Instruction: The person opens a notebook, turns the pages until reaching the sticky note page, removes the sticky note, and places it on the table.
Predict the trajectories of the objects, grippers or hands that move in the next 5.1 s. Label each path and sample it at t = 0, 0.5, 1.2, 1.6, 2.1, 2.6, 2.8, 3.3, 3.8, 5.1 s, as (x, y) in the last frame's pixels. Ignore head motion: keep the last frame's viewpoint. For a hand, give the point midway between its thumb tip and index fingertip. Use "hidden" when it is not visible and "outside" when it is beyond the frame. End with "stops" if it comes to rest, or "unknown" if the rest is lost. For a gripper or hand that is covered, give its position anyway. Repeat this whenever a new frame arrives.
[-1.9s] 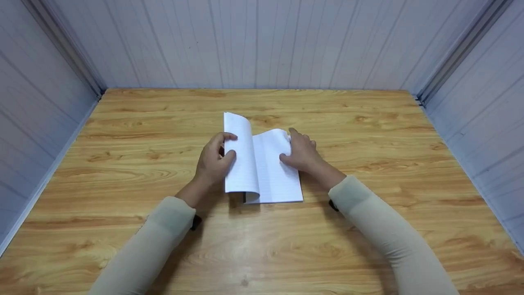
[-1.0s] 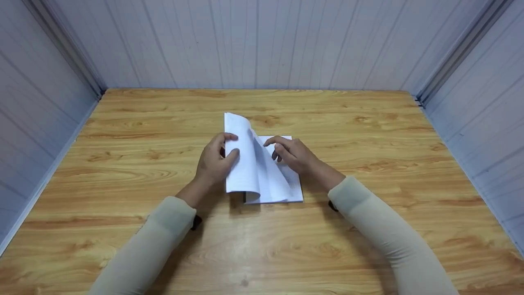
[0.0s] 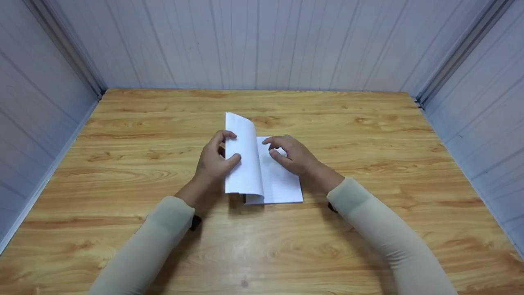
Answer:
white lined notebook: (260, 166) (255, 166) (253, 165) stops
left hand: (234, 145) (225, 144) (219, 143) (217, 144) (216, 145) (216, 145) (216, 145) (216, 145) (217, 145) (223, 138)
right hand: (263, 146) (279, 145) (279, 145) (279, 145) (278, 146) (276, 146) (276, 147) (275, 146) (286, 130) (243, 158)

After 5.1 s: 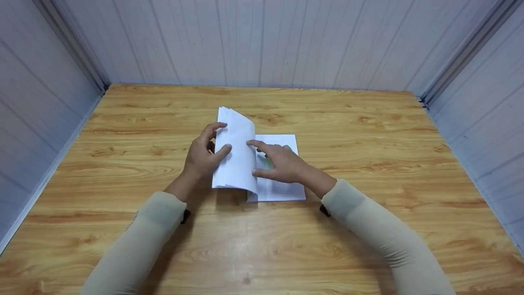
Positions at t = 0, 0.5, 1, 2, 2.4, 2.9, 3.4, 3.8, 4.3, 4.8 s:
green sticky note: (269, 161) (269, 161) (269, 161) (269, 161) (269, 161) (269, 161) (272, 155) (272, 153) (274, 148) (278, 142)
left hand: (227, 134) (225, 138) (223, 139) (204, 148) (228, 145) (241, 164) stops
right hand: (246, 156) (253, 153) (268, 154) (267, 155) (268, 155) (268, 153) (265, 154) (266, 153) (271, 147) (275, 141)

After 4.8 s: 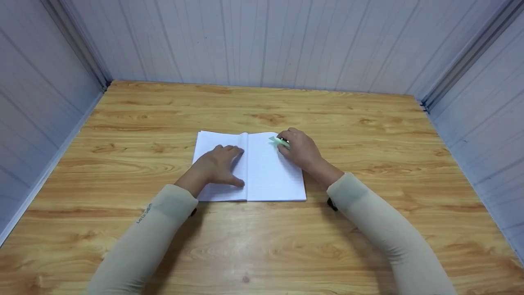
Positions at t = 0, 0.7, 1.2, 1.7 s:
green sticky note: (280, 143) (289, 133) (302, 124) (316, 141)
right hand: (276, 141) (287, 131) (299, 123) (313, 141)

